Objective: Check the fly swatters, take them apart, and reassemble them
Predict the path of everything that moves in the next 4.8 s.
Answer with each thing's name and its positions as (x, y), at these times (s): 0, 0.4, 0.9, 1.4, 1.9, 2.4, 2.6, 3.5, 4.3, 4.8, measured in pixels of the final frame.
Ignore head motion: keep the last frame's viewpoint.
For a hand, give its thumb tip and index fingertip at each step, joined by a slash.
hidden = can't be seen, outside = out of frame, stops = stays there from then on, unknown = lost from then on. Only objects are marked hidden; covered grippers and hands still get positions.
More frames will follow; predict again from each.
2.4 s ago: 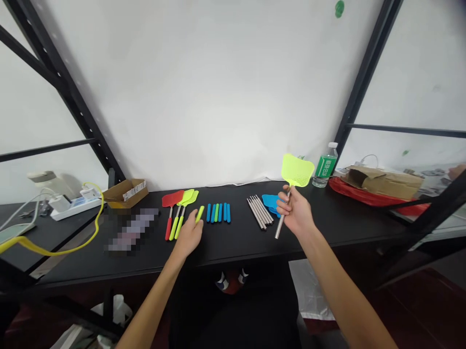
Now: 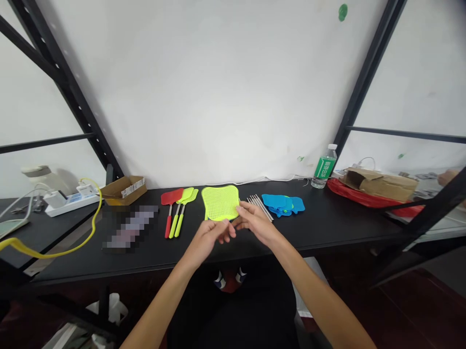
yellow-green swatter head: (221, 203) (285, 192) (281, 201) (277, 200) (291, 200) stops
metal swatter rod: (246, 223) (245, 213) hidden hidden hidden hidden hidden hidden hidden hidden
yellow-green swatter head: (192, 195) (192, 195) (192, 195) (217, 182) (283, 184) (278, 187) (279, 185) (277, 192) (285, 186) (295, 189)
metal swatter rod: (183, 208) (183, 208) (183, 208) (206, 193) (264, 213) (263, 219) (264, 217) (257, 224) (264, 223) (251, 225)
yellow-green handle grip: (178, 226) (178, 226) (183, 220) (198, 204) (253, 233) (254, 245) (254, 246) (248, 242) (252, 244) (233, 239)
left hand: (229, 219)/(235, 233) (195, 216)/(193, 215) (184, 226)/(182, 220) (191, 212)/(196, 204) (248, 246)/(250, 234) (256, 235)/(252, 251) (254, 234)/(251, 253) (253, 245)/(253, 246) (260, 254)/(253, 250) (235, 242)/(236, 243)
right hand: (237, 206)/(232, 205) (289, 195)/(293, 187) (291, 200)/(291, 200) (277, 193)/(274, 197) (260, 199)/(262, 206) (264, 192)/(260, 205) (266, 190)/(263, 202) (249, 202)/(257, 216) (271, 198)/(264, 205) (270, 189)/(273, 202)

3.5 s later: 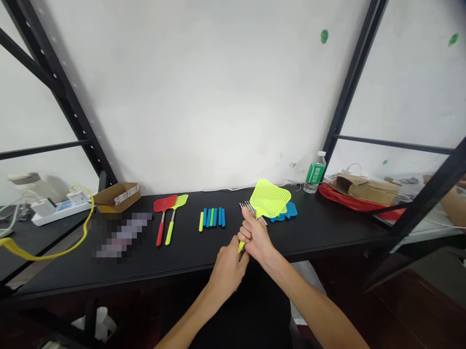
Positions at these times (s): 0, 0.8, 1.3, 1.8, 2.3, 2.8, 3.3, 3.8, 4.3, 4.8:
yellow-green swatter head: (269, 198) (276, 193) (286, 195) (277, 185) (214, 207) (208, 208) (202, 209) (177, 209) (133, 192) (142, 193)
metal swatter rod: (250, 230) (257, 228) (245, 231) (268, 226) (250, 265) (242, 255) (234, 245) (225, 234) (264, 225) (246, 221)
yellow-green handle grip: (241, 247) (245, 247) (227, 245) (193, 218) (199, 221) stops
left hand: (247, 251)/(247, 252) (252, 259)/(246, 255) (230, 248)/(231, 249) (197, 226)/(190, 209) (227, 226)/(237, 232) (225, 223)/(233, 223) (220, 223)/(229, 218) (198, 215)/(208, 217) (159, 203)/(171, 205) (166, 206)/(179, 207)
right hand: (243, 208)/(250, 221) (263, 204)/(257, 211) (263, 196)/(266, 208) (268, 199)/(268, 202) (227, 225)/(229, 240) (224, 229)/(230, 249) (226, 232)/(229, 245) (225, 239)/(236, 259) (265, 197)/(267, 215) (238, 195)/(239, 195)

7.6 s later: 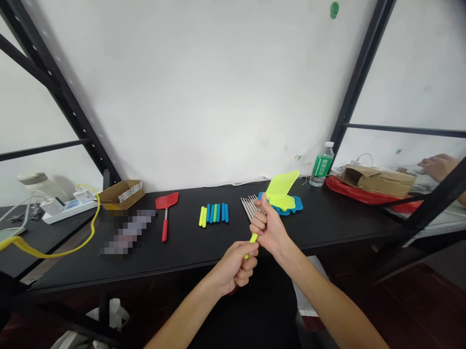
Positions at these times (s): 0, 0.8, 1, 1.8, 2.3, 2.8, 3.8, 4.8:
yellow-green swatter head: (282, 186) (310, 165) (293, 168) (200, 210) (174, 213) (125, 207) (281, 200) (290, 201)
metal swatter rod: (261, 220) (283, 211) (276, 214) (247, 273) (217, 225) (245, 226) (226, 217) (226, 217)
yellow-green handle grip: (251, 243) (187, 209) (198, 212) hidden hidden hidden (198, 216) (198, 216)
red swatter head: (167, 201) (167, 201) (167, 201) (167, 201) (167, 201) (167, 201) (167, 201) (280, 188)
metal swatter rod: (166, 214) (166, 214) (166, 214) (166, 214) (166, 214) (166, 214) (166, 214) (254, 208)
red handle grip: (165, 231) (165, 231) (165, 231) (165, 231) (165, 231) hidden hidden (236, 218)
left hand: (259, 244)/(249, 256) (196, 218)/(187, 204) (203, 220)/(193, 206) (228, 216)/(242, 230) (203, 207)/(214, 220) (183, 200)/(196, 214) (176, 221)/(168, 219) (225, 230)/(234, 220)
right hand: (263, 192)/(259, 207) (294, 178)/(291, 184) (282, 181)/(280, 188) (218, 233)/(226, 249) (211, 237)/(220, 252) (238, 209)/(235, 190) (291, 199)/(295, 192) (245, 205)/(241, 203)

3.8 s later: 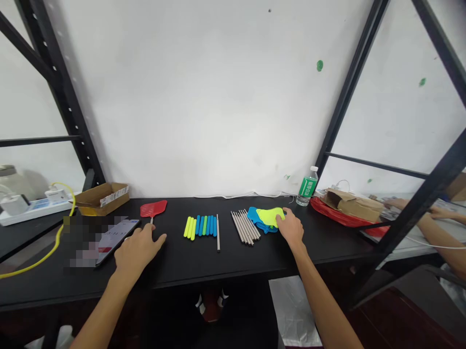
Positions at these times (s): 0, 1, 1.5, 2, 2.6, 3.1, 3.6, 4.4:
yellow-green swatter head: (271, 216) (282, 218) stops
red swatter head: (153, 208) (274, 206) (279, 205) (291, 201) (301, 202) (287, 185) (261, 188) (191, 223)
metal swatter rod: (151, 221) (246, 222) (253, 237) (265, 228) (263, 231) (269, 227) (264, 237) (238, 286)
red handle grip: hidden (228, 232) (239, 259) (245, 248) (244, 248) (178, 226) (183, 225) hidden
left hand: (164, 231)/(154, 228) (216, 244)/(225, 234) (250, 260)/(238, 274) (247, 255)/(239, 267) (237, 247)/(229, 274) (177, 230)/(174, 227) (183, 230)/(183, 225) (212, 228)/(221, 235)
right hand: (281, 216)/(284, 209) (238, 219)/(234, 217) (250, 217)/(251, 223) (268, 204)/(266, 212) (282, 200)/(277, 208) (274, 199)/(271, 201) (261, 205)/(258, 212) (211, 247)/(214, 264)

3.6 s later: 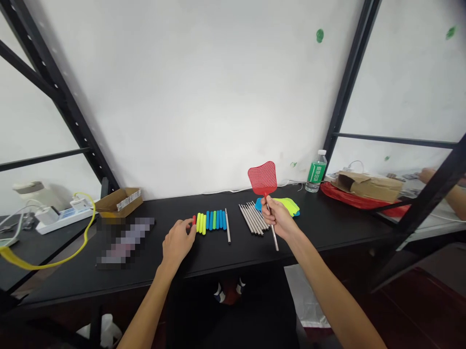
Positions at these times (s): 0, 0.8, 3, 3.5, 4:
red swatter head: (263, 178) (198, 219) (274, 205) stops
metal swatter rod: (272, 227) (250, 274) (227, 228) stops
left hand: (194, 225)/(194, 221) (219, 222)/(229, 228) unknown
right hand: (266, 195)/(264, 203) (219, 240)/(224, 255) (279, 203)/(279, 204) (287, 202)/(287, 202) (278, 204)/(281, 200)

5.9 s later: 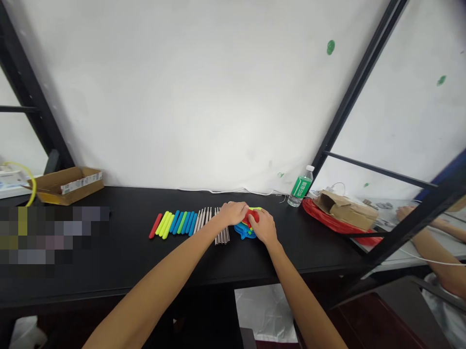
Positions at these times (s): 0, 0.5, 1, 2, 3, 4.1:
yellow-green swatter head: (256, 209) (252, 228) (245, 217) (251, 220) stops
metal swatter rod: hidden hidden hidden hidden (204, 235) (219, 201)
red handle grip: (155, 226) (155, 226) (155, 226) (155, 226) (152, 228) (185, 200)
left hand: (248, 207)/(246, 210) (254, 236)/(254, 218) (241, 242)/(242, 220) (163, 238)/(165, 226) (142, 239)/(152, 227) (171, 200)/(182, 196)
right hand: (251, 215)/(253, 210) (257, 215)/(257, 210) (258, 214)/(256, 212) (256, 212)/(253, 208) (200, 229)/(206, 229) (224, 198)/(221, 199)

